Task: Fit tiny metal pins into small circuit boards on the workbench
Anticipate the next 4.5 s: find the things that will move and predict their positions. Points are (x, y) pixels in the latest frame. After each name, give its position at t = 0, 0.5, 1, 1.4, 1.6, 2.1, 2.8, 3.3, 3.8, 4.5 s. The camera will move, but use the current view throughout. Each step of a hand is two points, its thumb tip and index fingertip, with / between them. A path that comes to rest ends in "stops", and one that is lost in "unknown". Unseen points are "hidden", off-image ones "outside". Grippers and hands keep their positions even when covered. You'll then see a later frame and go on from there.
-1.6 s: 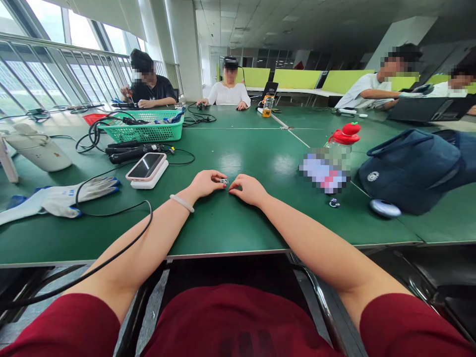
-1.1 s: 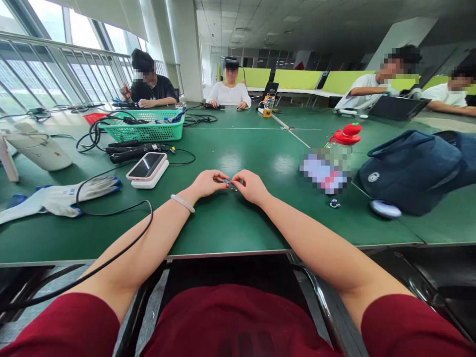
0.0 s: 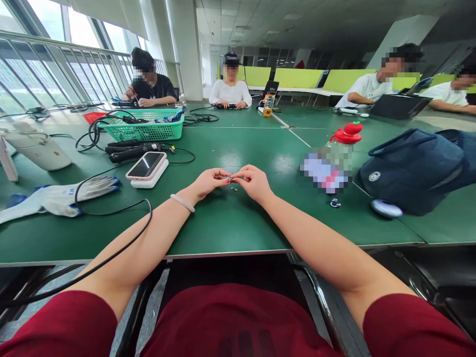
right hand: (232, 178)/(230, 178) (234, 189)/(236, 187) (235, 188)/(236, 190) (237, 186)/(236, 189) (233, 184)/(234, 190) (240, 186)/(238, 185) (240, 185)/(240, 188) (234, 179)/(233, 183) (233, 181)/(230, 183) (232, 181)/(232, 179)

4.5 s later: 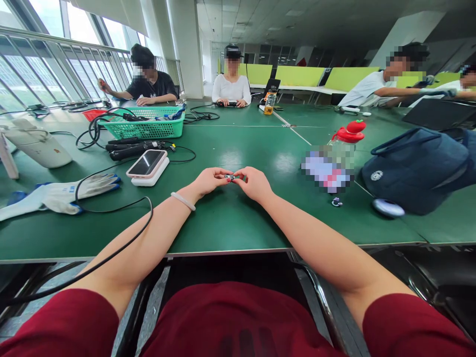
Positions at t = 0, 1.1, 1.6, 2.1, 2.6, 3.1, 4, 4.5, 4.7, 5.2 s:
left hand: (234, 183)/(233, 175) (231, 178)/(234, 179) (234, 186)/(238, 179) (180, 169)/(184, 166) (179, 171)/(179, 168) (202, 173)/(204, 170) (233, 179)/(234, 176) (231, 182)/(236, 173) stops
right hand: (233, 180)/(233, 178) (230, 183)/(232, 181) (228, 186)/(232, 186) (231, 183)/(235, 182) (232, 182)/(235, 182) (232, 183)/(233, 183) (233, 187)/(234, 188) (236, 181)/(233, 181) stops

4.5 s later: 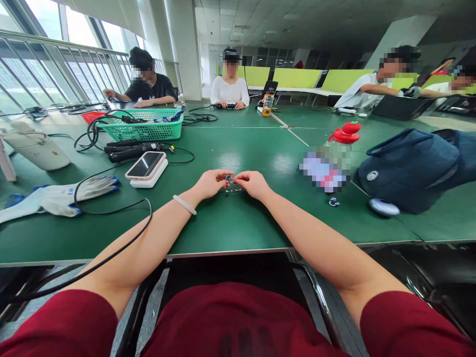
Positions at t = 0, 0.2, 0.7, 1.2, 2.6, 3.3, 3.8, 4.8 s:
left hand: (230, 183)/(234, 175) (232, 186)/(235, 175) (231, 186)/(236, 176) (229, 186)/(235, 174) (231, 190)/(230, 183) (223, 183)/(221, 176) stops
right hand: (235, 182)/(232, 182) (235, 181)/(233, 182) (234, 182)/(235, 180) (232, 182)/(233, 182) (233, 183)/(233, 186) (229, 190)/(230, 190) (232, 184)/(232, 187) (228, 196)/(227, 195)

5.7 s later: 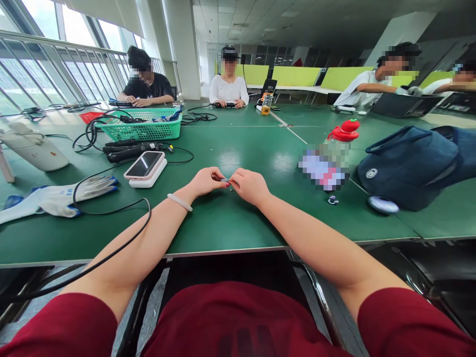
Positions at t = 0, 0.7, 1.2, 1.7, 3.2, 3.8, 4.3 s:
right hand: (230, 180)/(232, 183) (234, 189)/(236, 191) (235, 186)/(235, 189) (234, 185)/(235, 188) (232, 189)/(232, 190) (230, 192)/(234, 192) (239, 186)/(239, 189)

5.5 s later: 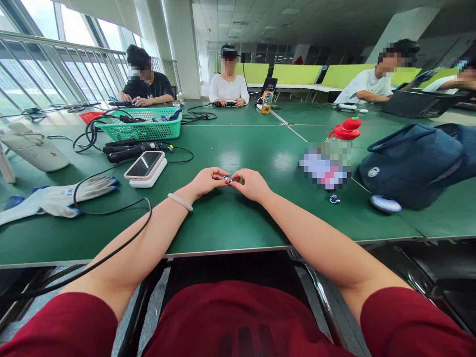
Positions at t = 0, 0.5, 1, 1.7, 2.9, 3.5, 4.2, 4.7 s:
small blue circuit board: (228, 178) (227, 179) hidden hidden (225, 166) (223, 168) (225, 171) (229, 173)
left hand: (232, 184)/(229, 177) (233, 185)/(233, 179) (192, 171)/(196, 167) (184, 168)/(186, 167) (230, 163)/(230, 164) (229, 163)/(229, 166) (228, 173)/(230, 167) (233, 176)/(235, 169)

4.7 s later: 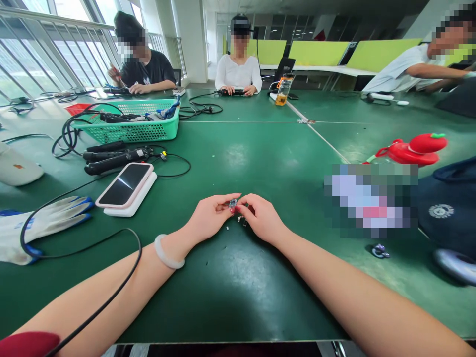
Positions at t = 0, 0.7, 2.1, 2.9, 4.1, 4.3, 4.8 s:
left hand: (238, 211)/(241, 196) (238, 212)/(241, 198) (231, 204)/(233, 197) (231, 205)/(233, 197) (241, 220)/(238, 212) (241, 220)/(238, 212) (237, 216)/(235, 207)
right hand: (238, 206)/(237, 211) (241, 202)/(240, 210) (243, 214)/(243, 219) (242, 218)/(242, 218) (241, 209)/(239, 215) (241, 210)/(239, 215) (244, 207)/(240, 213)

